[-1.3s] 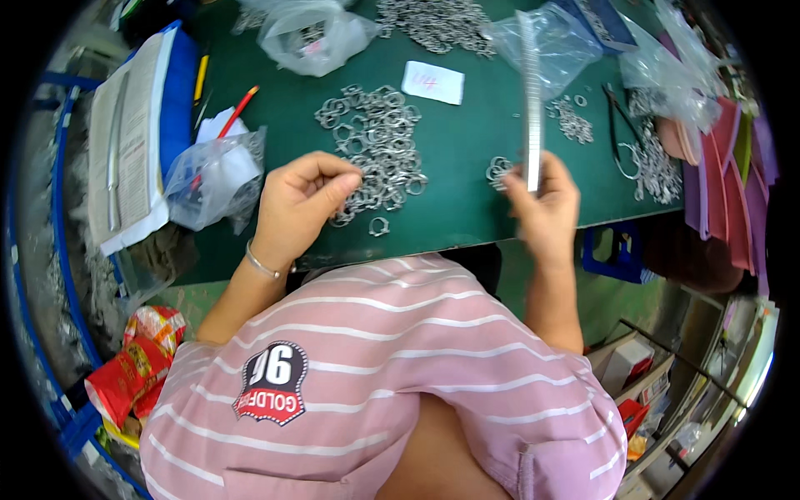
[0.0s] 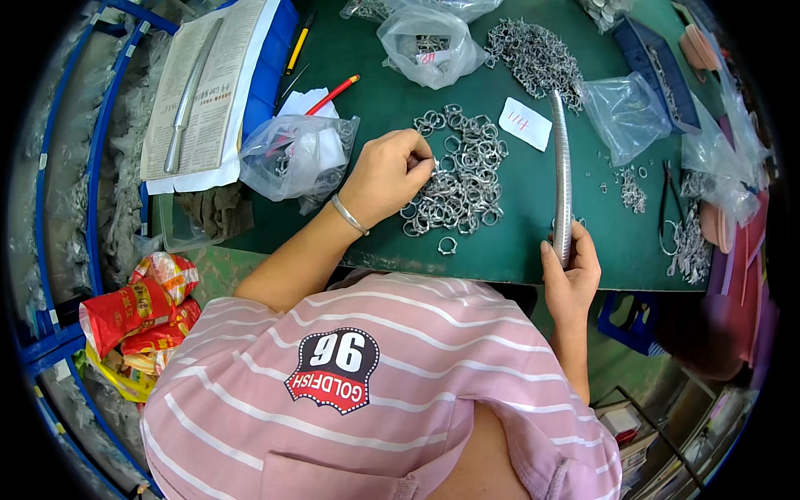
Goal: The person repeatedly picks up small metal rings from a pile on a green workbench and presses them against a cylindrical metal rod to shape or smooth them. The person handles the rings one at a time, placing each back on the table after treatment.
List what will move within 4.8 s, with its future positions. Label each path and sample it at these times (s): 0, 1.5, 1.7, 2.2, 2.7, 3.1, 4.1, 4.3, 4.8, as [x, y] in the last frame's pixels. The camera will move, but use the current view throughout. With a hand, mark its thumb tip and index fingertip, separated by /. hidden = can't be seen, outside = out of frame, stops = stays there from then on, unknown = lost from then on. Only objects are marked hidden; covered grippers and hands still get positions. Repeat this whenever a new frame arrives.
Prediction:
tapered metal ring mandrel: [562, 177] [549, 184] [549, 183] [542, 183] [541, 182] [541, 179] [532, 183] stops
small silver ring: hidden [448, 156] [446, 155] [442, 161] [439, 123] [455, 112] [454, 140] [454, 142] [452, 148]
left hand: [429, 165]/[424, 159] [438, 159]/[436, 152] [437, 158]/[436, 155] [434, 152]/[437, 152] [434, 133]/[437, 114] [439, 128]/[449, 115] [429, 132]/[450, 134] [431, 133]/[457, 128] [428, 134]/[452, 138]
right hand: [545, 246]/[561, 223] [534, 253]/[549, 228] [533, 253]/[549, 229] [529, 254]/[545, 230] [529, 254]/[543, 229] [531, 252]/[545, 226] [525, 255]/[538, 230] stops

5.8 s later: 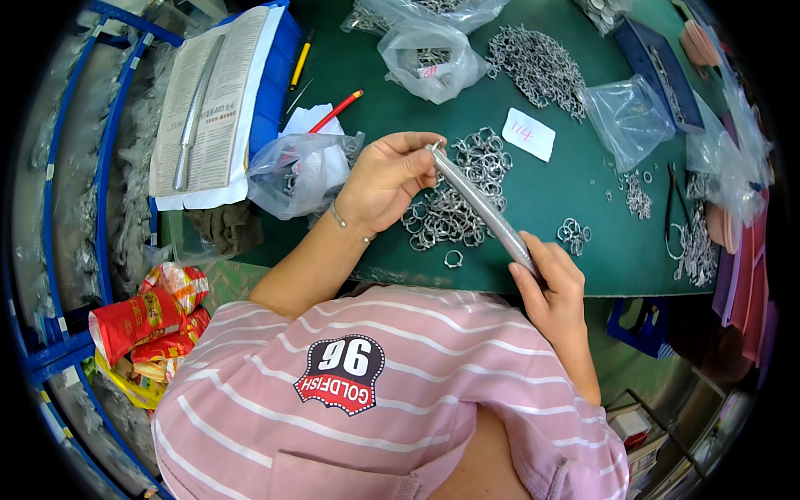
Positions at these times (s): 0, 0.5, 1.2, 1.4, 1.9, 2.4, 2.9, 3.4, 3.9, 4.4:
tapered metal ring mandrel: [488, 211] [461, 209] [519, 204] [527, 204] [536, 201] [520, 205] [514, 208] [492, 213] [455, 219] [516, 211]
small silver ring: [436, 149] [471, 213] [421, 124] hidden hidden hidden hidden hidden hidden hidden
small silver ring: hidden hidden hidden hidden [425, 162] [438, 164] [436, 161] [457, 173] [469, 227] [425, 135]
left hand: [426, 158]/[441, 145] [469, 239]/[477, 200] [412, 114]/[427, 113] [417, 81]/[424, 79] [416, 163]/[417, 151] [422, 149]/[437, 146] [416, 150]/[430, 146] [438, 174]/[444, 156] [465, 251]/[476, 217] [410, 127]/[431, 123]
right hand: [516, 266]/[525, 234] [508, 263]/[517, 230] [528, 270]/[539, 242] [533, 268]/[545, 241] [539, 266]/[550, 242] [528, 267]/[538, 241] [524, 268]/[533, 241] [516, 268]/[527, 239] [507, 269]/[514, 237] [526, 272]/[533, 244]

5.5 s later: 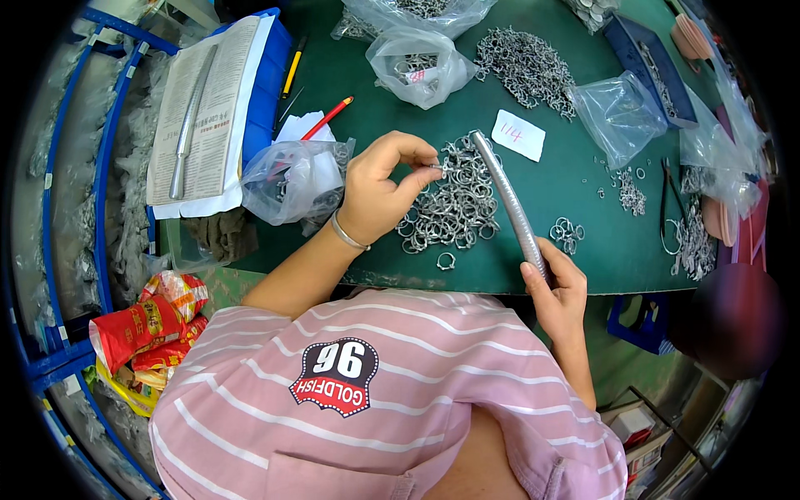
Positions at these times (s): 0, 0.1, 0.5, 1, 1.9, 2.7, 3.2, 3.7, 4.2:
tapered metal ring mandrel: [516, 207] [512, 210] [500, 213] [495, 214] [471, 223] [509, 220] [497, 221] [492, 224] [445, 215]
small silver ring: [438, 167] [441, 173] [439, 156] [437, 157] [448, 203] hidden hidden hidden hidden
small silver ring: hidden hidden hidden hidden hidden [423, 180] [427, 178] [425, 169] [456, 222]
left hand: [430, 172]/[428, 153] [430, 176]/[430, 157] [423, 155]/[439, 155] [421, 155]/[439, 145] [437, 222]/[441, 187] [411, 178]/[412, 170] [415, 174]/[423, 164] [406, 169]/[419, 150] [452, 241]/[461, 200]
right hand: [524, 266]/[532, 241] [521, 267]/[530, 242] [514, 270]/[524, 243] [518, 267]/[529, 239] [505, 278]/[513, 245] [524, 279]/[536, 249] [515, 277]/[526, 246] [511, 276]/[521, 246] [496, 265]/[502, 233]

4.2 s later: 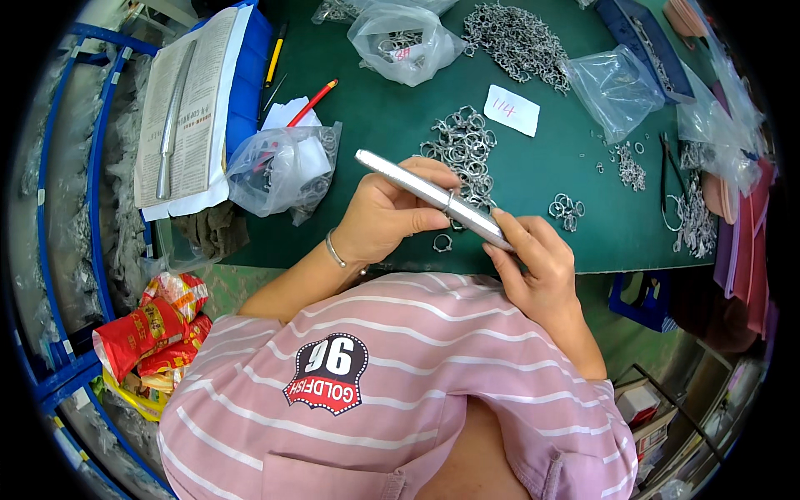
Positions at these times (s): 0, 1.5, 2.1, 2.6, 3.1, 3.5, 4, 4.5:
tapered metal ring mandrel: [438, 196] [496, 185] [520, 177] [506, 183] [499, 184] [504, 184] [496, 184] [472, 193]
small silver ring: [450, 203] [411, 77] hidden hidden hidden hidden hidden hidden
small silver ring: hidden hidden [425, 156] [420, 153] [421, 148] [416, 139] [416, 141] [439, 163]
left hand: [446, 222]/[454, 179] [425, 88]/[418, 64] [419, 164]/[419, 147] [403, 149]/[429, 139] [406, 138]/[431, 126] [402, 132]/[425, 122] [402, 131]/[420, 122] [424, 161]/[440, 141]
right hand: [494, 245]/[499, 212] [520, 253]/[513, 220] [527, 246]/[533, 215] [517, 250]/[523, 216] [515, 249]/[520, 215] [516, 248]/[521, 215] [512, 250]/[518, 216] [507, 251]/[512, 213]

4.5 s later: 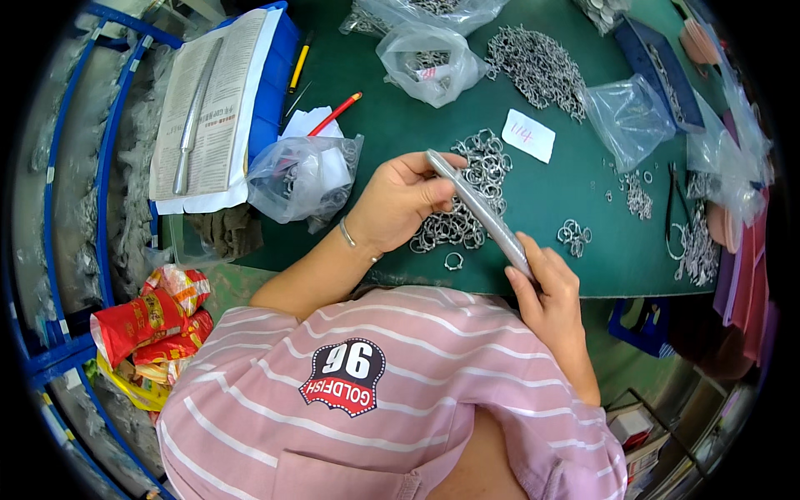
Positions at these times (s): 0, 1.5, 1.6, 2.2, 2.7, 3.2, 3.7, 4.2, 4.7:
tapered metal ring mandrel: [485, 214] [498, 219] [498, 218] [507, 208] [513, 211] [518, 210] [514, 211] stops
small silver ring: [456, 182] [394, 161] [393, 161] hidden hidden hidden hidden hidden hidden
small silver ring: hidden hidden hidden hidden hidden [417, 165] [440, 170] stops
left hand: [442, 180]/[459, 161] [382, 157]/[398, 142] [382, 158]/[398, 143] [362, 203]/[360, 195] [434, 204]/[437, 181] [405, 166]/[413, 154] [430, 170]/[435, 160] [419, 156]/[443, 150] [417, 159]/[440, 149]
right hand: [515, 271]/[522, 235] [518, 274]/[528, 240] [519, 273]/[529, 240] [522, 266]/[532, 234] stops

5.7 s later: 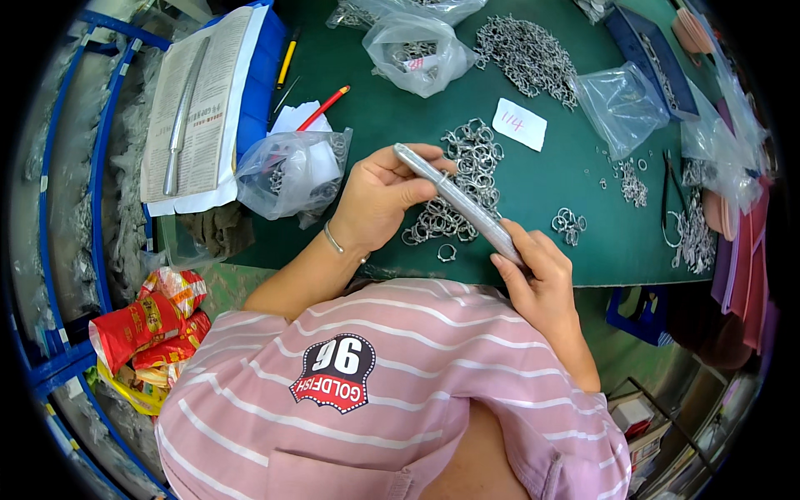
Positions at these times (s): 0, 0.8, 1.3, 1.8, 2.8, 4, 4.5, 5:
tapered metal ring mandrel: [461, 203] [448, 206] [495, 202] [517, 193] [509, 201] [441, 209] [502, 214] [528, 199]
small silver ring: [441, 180] [455, 210] [350, 149] hidden hidden hidden hidden hidden
small silver ring: hidden hidden hidden hidden [436, 183] [459, 217] [427, 89] hidden
left hand: [431, 187]/[438, 150] [454, 232]/[454, 192] [327, 134]/[354, 127] [284, 144]/[287, 132] [425, 198]/[430, 168] [456, 235]/[462, 208] [423, 103]/[422, 86] [437, 164]/[437, 152]
right hand: [500, 259]/[507, 223] [499, 261]/[503, 223] [514, 264]/[521, 230] [528, 258]/[538, 227] [520, 259]/[532, 226] [496, 256]/[499, 221] [519, 278]/[522, 244] [532, 263]/[540, 231]

